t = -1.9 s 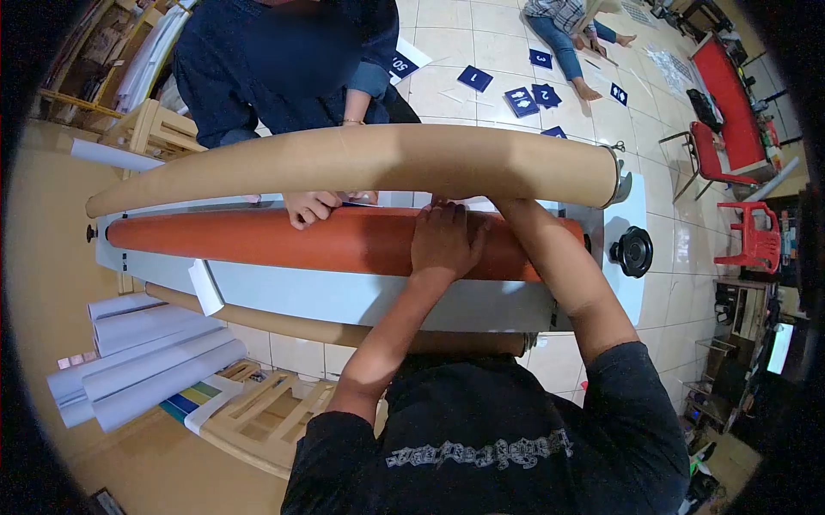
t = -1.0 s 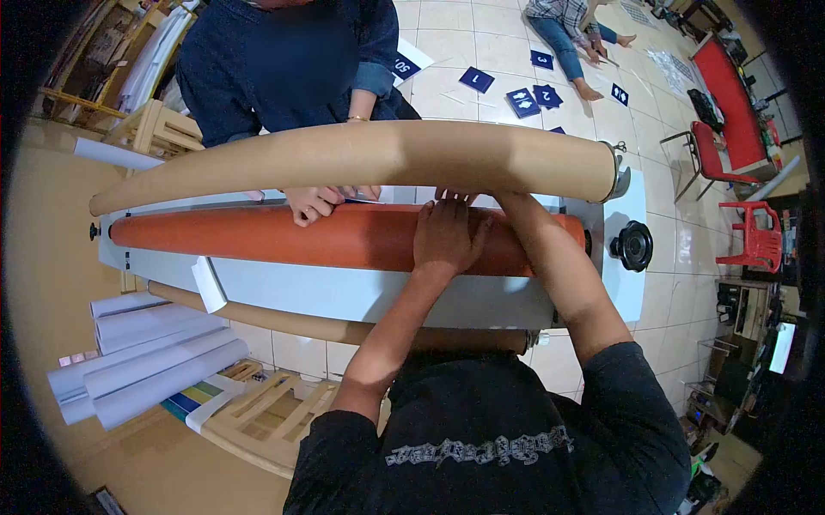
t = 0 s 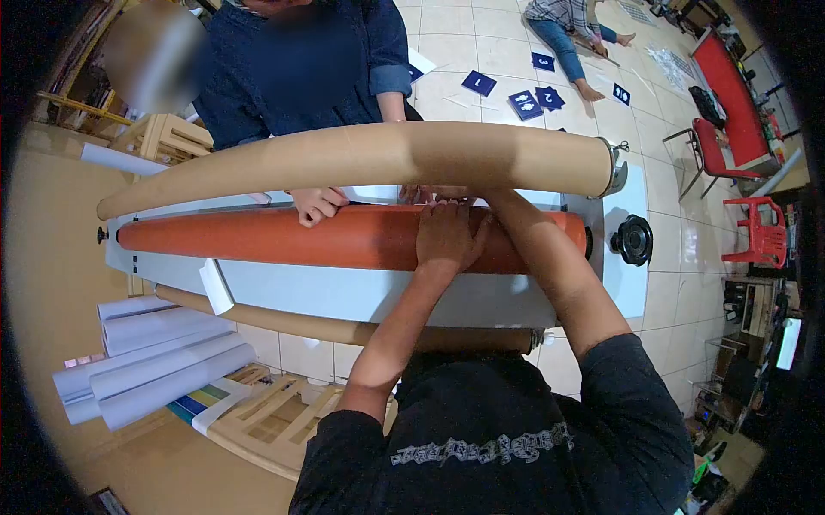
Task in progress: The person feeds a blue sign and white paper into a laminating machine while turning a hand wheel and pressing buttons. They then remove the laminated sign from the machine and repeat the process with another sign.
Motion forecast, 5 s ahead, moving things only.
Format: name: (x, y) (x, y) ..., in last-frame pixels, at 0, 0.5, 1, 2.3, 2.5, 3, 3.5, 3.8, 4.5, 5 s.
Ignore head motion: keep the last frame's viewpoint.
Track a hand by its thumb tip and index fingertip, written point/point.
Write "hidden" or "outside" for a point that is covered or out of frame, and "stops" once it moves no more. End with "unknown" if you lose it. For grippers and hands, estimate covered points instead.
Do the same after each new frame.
left hand: (487, 218)/(461, 213) (486, 216)/(464, 212) (489, 224)/(465, 209) (493, 223)/(461, 213) (490, 217)/(460, 209) (491, 215)/(456, 211) (485, 206)/(456, 199) (485, 202)/(464, 205) (482, 202)/(469, 201) (480, 207)/(474, 205)
right hand: (452, 164)/(454, 145) (473, 177)/(473, 155) (666, 363)/(661, 340) (563, 335)/(605, 328) (550, 334)/(602, 329) (554, 326)/(601, 326) stops

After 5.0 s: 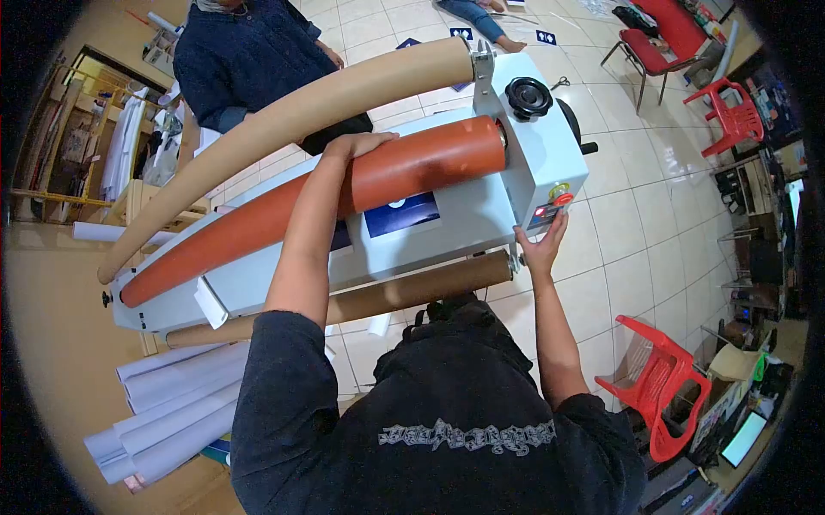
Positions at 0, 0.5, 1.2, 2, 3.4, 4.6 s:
right hand: (516, 228)/(562, 208) (516, 229)/(562, 209) (515, 228)/(561, 209) (515, 228)/(561, 208) (517, 229)/(565, 201) (518, 242)/(548, 224)

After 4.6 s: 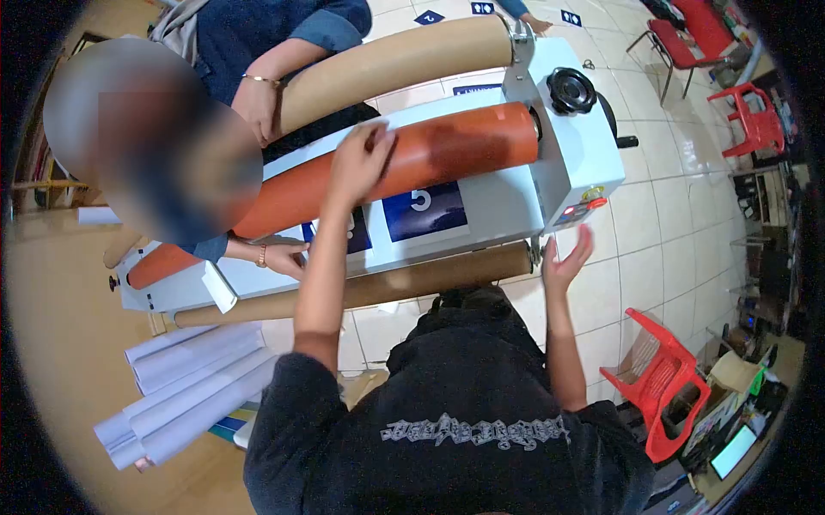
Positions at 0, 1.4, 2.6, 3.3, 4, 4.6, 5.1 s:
left hand: (391, 134)/(387, 131) (392, 195)/(376, 188) (414, 222)/(392, 186) (412, 223)/(393, 186) (415, 225)/(393, 185) (409, 205)/(394, 180) (410, 199)/(400, 181)
right hand: (543, 240)/(577, 225) (422, 206)/(423, 205) (410, 181)/(416, 170) (426, 190)/(433, 183) (593, 203)/(586, 194) (590, 209)/(589, 200) (590, 209)/(587, 198)

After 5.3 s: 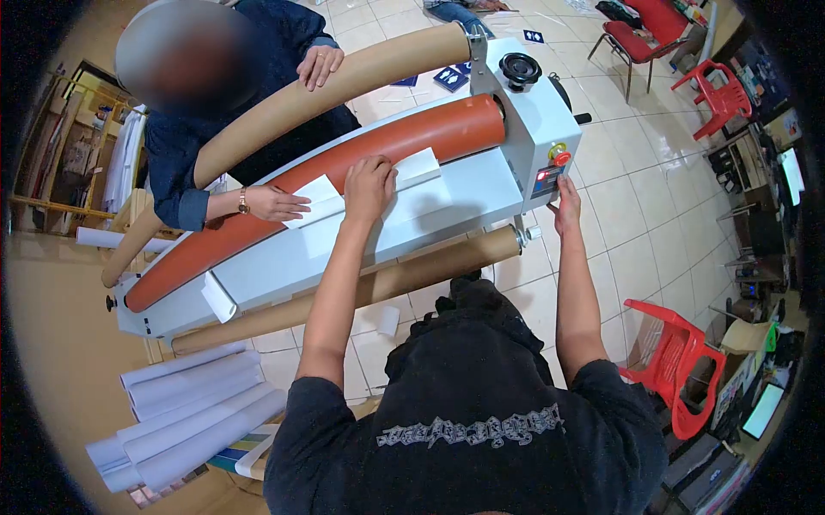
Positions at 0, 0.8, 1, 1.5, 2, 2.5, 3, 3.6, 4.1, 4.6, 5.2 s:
white backing paper sheet: (406, 171) (403, 160) (404, 158) (389, 134) (291, 178) (387, 387) hidden hidden hidden hidden hidden
left hand: (396, 171)/(389, 164) (390, 151)/(384, 148) (389, 147)/(383, 143) (369, 108)/(364, 106) (270, 212)/(261, 203) (371, 391)/(356, 384) (401, 264)/(399, 255) (432, 179)/(432, 172) (420, 156)/(421, 147) (432, 161)/(434, 152) (354, 127)/(348, 125)

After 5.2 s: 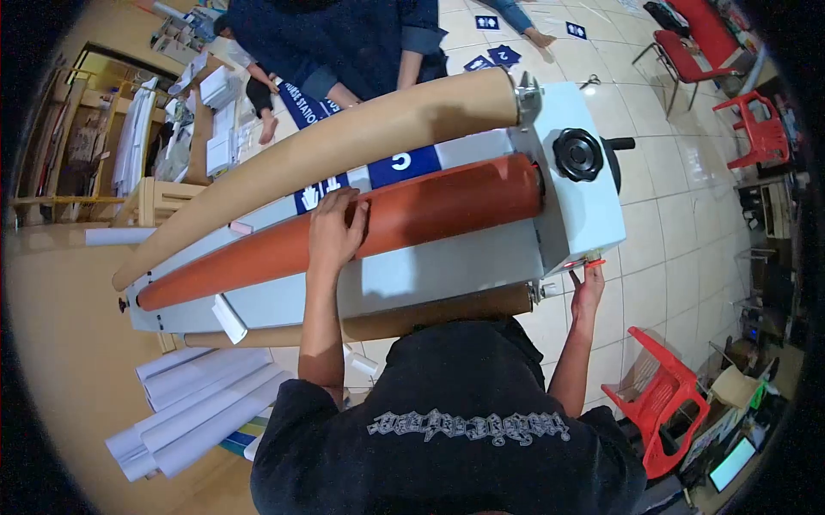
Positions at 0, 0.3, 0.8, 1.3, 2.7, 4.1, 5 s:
blue restroom sign: (320, 194) (320, 194) (320, 194) (320, 191) (272, 308) (279, 231) (297, 214)
left hand: (361, 203)/(355, 195) (375, 210)/(368, 199) (375, 214)/(366, 199) (272, 156)/(305, 159) (275, 366)/(271, 354) (233, 237)/(238, 232) (268, 186)/(266, 185)
right hand: (586, 263)/(590, 248) (586, 261)/(584, 250) (588, 259)/(587, 249) (591, 257)/(590, 247) (292, 340)/(294, 328) (411, 306)/(414, 286) (435, 294)/(433, 288)

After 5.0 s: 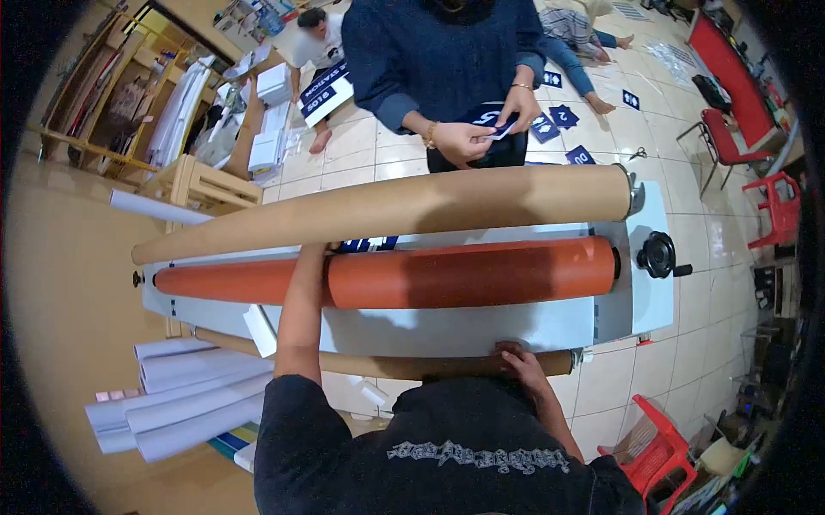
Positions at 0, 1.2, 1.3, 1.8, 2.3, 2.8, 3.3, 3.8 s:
left hand: (345, 210)/(339, 207) (302, 306)/(295, 288) (312, 328)/(309, 316) (380, 366)/(382, 359) (376, 396)/(377, 387) (373, 397)/(375, 390) (440, 345)/(449, 337) (678, 289)/(676, 265)
right hand: (502, 352)/(497, 345) (574, 195)/(567, 179) (564, 171)/(557, 159) (492, 291)/(480, 268) (424, 349)/(422, 329) (470, 382)/(461, 364) (668, 423)/(668, 405) (635, 350)/(652, 323)

